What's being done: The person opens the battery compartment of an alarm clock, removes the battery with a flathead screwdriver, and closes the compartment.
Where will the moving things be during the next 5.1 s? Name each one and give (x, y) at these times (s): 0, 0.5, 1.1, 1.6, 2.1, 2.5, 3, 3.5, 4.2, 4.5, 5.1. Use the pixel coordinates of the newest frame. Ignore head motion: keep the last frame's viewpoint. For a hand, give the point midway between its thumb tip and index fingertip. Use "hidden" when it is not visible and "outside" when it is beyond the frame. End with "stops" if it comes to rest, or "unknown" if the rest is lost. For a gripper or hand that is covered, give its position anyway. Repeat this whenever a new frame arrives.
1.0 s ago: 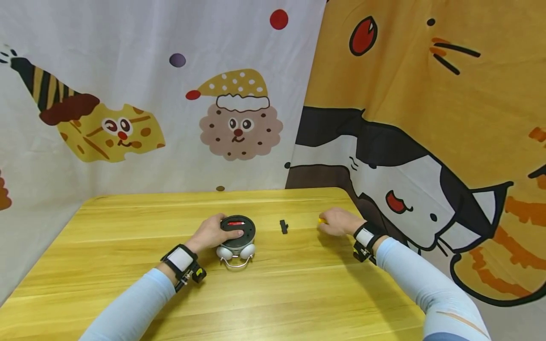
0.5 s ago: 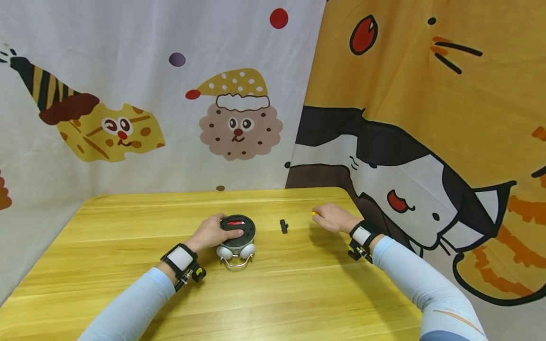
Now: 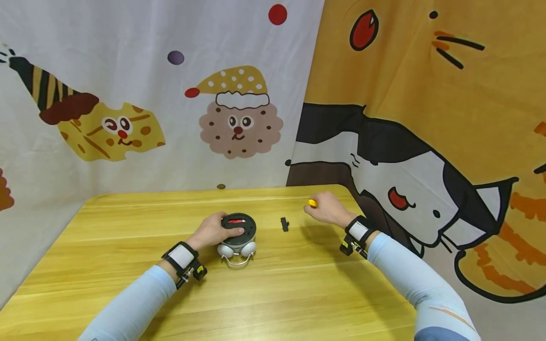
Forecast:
yellow-handled flathead screwdriver: (317, 207) (310, 202) (304, 199) (297, 194) (294, 190) (292, 190) (288, 189) (285, 192) (275, 194) (270, 197) (262, 200)
right hand: (314, 210) (307, 204) (299, 199) (291, 192) (287, 187) (285, 185) (281, 182) (280, 183) (273, 184) (266, 188) (258, 191)

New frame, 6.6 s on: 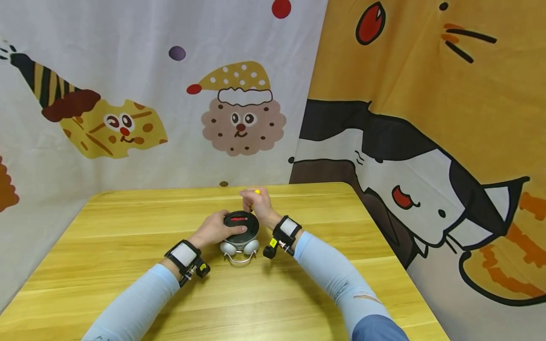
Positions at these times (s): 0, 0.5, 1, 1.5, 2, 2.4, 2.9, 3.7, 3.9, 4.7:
yellow-handled flathead screwdriver: (253, 203) (258, 203) (263, 204) (264, 207) (265, 206) (261, 206) (263, 203) (260, 202) (259, 202) (254, 201)
right hand: (248, 199) (256, 194) (266, 193) (275, 195) (278, 193) (271, 192) (272, 186) (263, 187) (260, 189) (251, 191)

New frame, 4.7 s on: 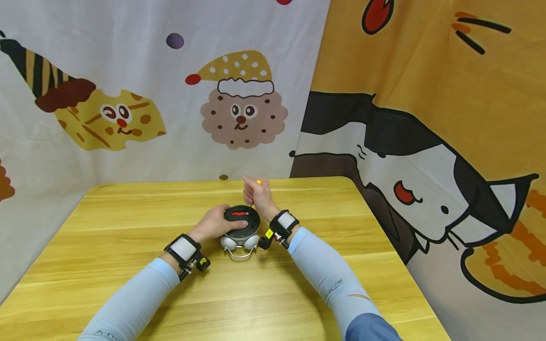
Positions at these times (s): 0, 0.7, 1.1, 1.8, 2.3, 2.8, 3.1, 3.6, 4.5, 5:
yellow-handled flathead screwdriver: (254, 196) (263, 197) (270, 196) (284, 188) (292, 187) (306, 186) (307, 188) (309, 198) (313, 209) (313, 212)
right hand: (251, 186) (273, 182) (277, 180) (286, 175) (291, 175) (301, 179) (301, 184) (306, 188) (308, 198) (309, 202)

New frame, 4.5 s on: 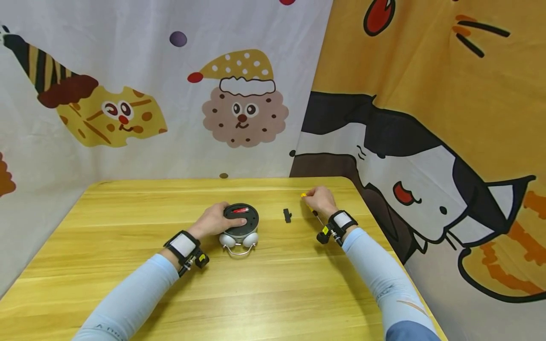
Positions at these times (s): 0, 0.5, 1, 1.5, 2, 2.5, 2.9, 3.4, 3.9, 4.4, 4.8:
right hand: (308, 197) (308, 201) (308, 203) (307, 200) (297, 197) (285, 197) (273, 200) (262, 204) (253, 208) (248, 210) (247, 210)

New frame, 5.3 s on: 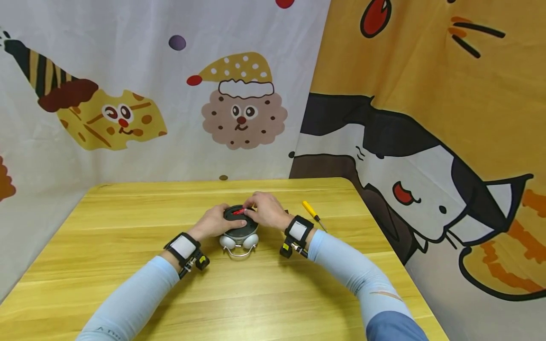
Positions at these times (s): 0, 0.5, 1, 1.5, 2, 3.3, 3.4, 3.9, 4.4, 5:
red battery: (241, 211) (240, 212) (243, 210) (247, 205) (254, 202) (282, 195) (285, 194) (296, 195) (305, 197) (312, 200)
right hand: (245, 211) (244, 212) (246, 209) (252, 205) (259, 202) (287, 195) (290, 195) (301, 195) (310, 197) (318, 200)

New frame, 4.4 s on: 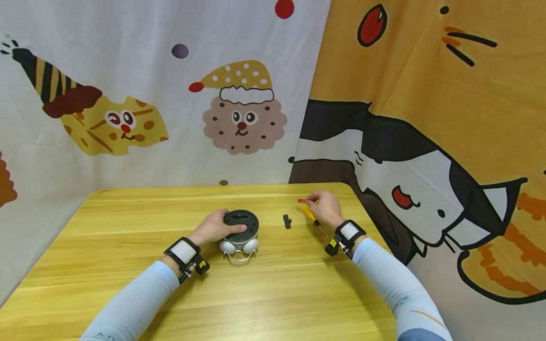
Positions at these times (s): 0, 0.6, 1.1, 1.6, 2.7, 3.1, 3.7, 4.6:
red battery: (305, 201) (312, 204) (314, 208) stops
right hand: (309, 201) (317, 204) (320, 209) (319, 213) (309, 208) (300, 213) (291, 221) (290, 221)

